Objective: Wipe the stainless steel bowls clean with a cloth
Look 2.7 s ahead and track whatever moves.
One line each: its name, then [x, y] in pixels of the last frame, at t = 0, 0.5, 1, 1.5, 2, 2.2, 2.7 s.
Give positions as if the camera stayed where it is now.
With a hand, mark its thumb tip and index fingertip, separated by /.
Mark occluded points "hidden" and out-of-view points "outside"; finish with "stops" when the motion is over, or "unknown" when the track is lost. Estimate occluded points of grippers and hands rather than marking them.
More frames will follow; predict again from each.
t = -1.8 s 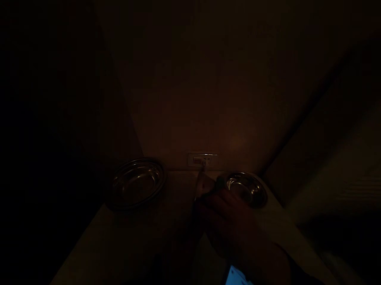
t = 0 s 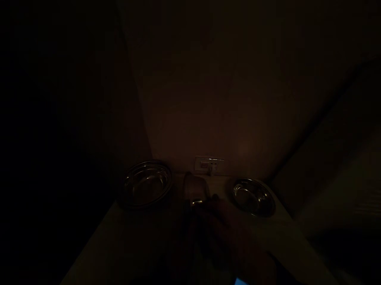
right hand: [209, 218]/[199, 202] [211, 214]/[199, 202] [216, 211]/[206, 198] [214, 215]/[203, 201] [213, 216]/[204, 202] [215, 212]/[207, 199] [211, 218]/[202, 203]

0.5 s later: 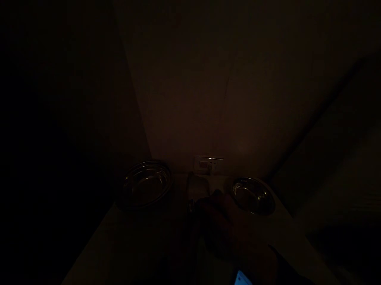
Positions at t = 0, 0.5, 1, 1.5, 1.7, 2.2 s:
right hand: [211, 213]/[199, 201] [216, 211]/[205, 197] [213, 214]/[203, 201] [212, 215]/[204, 202] [214, 212]/[207, 199] [211, 218]/[202, 203]

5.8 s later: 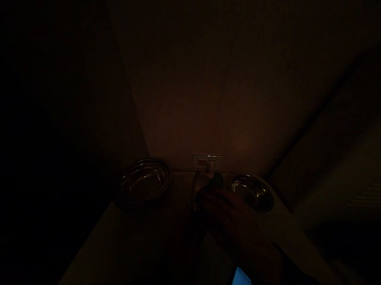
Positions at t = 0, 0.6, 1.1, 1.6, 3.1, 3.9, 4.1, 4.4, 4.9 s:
small stainless steel bowl: [201, 193] [199, 196] [190, 192] [192, 192] [194, 191] [193, 193] [192, 194] [195, 192] [197, 192]
dark green cloth: [213, 188] [209, 198] [203, 195] [207, 191] [214, 200] [204, 202] [204, 202] [205, 192] [208, 191]
left hand: [204, 221]/[206, 211] [197, 214]/[199, 202] [193, 209]/[195, 197] [197, 212]/[198, 198] [196, 214]/[199, 202] [196, 212]/[197, 200] [195, 211]/[197, 201] [196, 212]/[199, 205] [199, 215]/[199, 205]
right hand: [210, 215]/[199, 202] [213, 211]/[200, 198] [212, 214]/[198, 197] [208, 223]/[194, 209] [219, 208]/[209, 190] [212, 212]/[202, 196] [212, 211]/[202, 196] [209, 220]/[196, 204] [211, 215]/[198, 202]

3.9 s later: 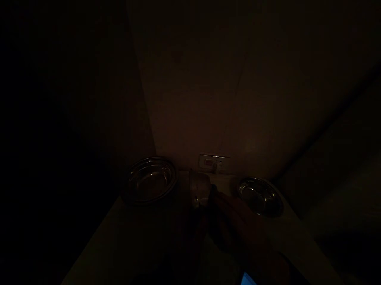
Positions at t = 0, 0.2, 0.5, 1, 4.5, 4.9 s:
dark green cloth: [213, 203] [212, 203] [214, 192] [217, 191] [224, 189] [221, 190]
right hand: [221, 213]/[211, 196] [221, 212]/[211, 196] [217, 221]/[204, 204] [220, 217]/[207, 203] [220, 218]/[208, 207] [219, 221]/[208, 211]

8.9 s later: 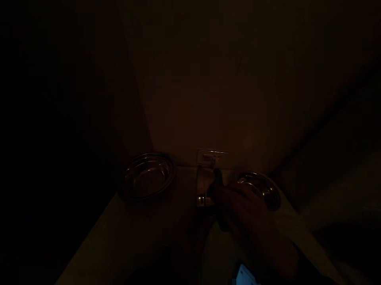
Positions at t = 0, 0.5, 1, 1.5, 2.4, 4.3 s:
dark green cloth: [217, 192] [214, 186] [215, 189] [217, 191] [221, 201] [220, 195]
right hand: [220, 207]/[208, 196] [220, 210]/[205, 199] [223, 217]/[205, 204] [227, 210]/[209, 199] [235, 203]/[216, 196] [226, 205]/[214, 196]

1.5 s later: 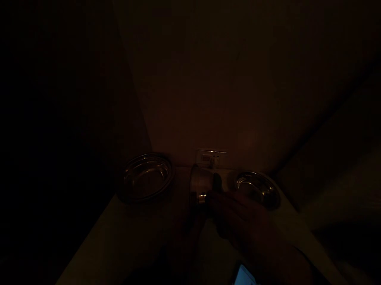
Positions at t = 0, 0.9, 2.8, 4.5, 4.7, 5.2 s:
dark green cloth: [215, 192] [219, 202] [219, 195] [216, 193] [218, 197] [217, 191]
left hand: [199, 213]/[201, 209] [205, 222]/[202, 214] unknown
right hand: [226, 211]/[207, 200] [234, 203]/[215, 196] [225, 205]/[213, 197] [218, 209]/[206, 196] [218, 205]/[209, 191] [217, 211]/[207, 196]

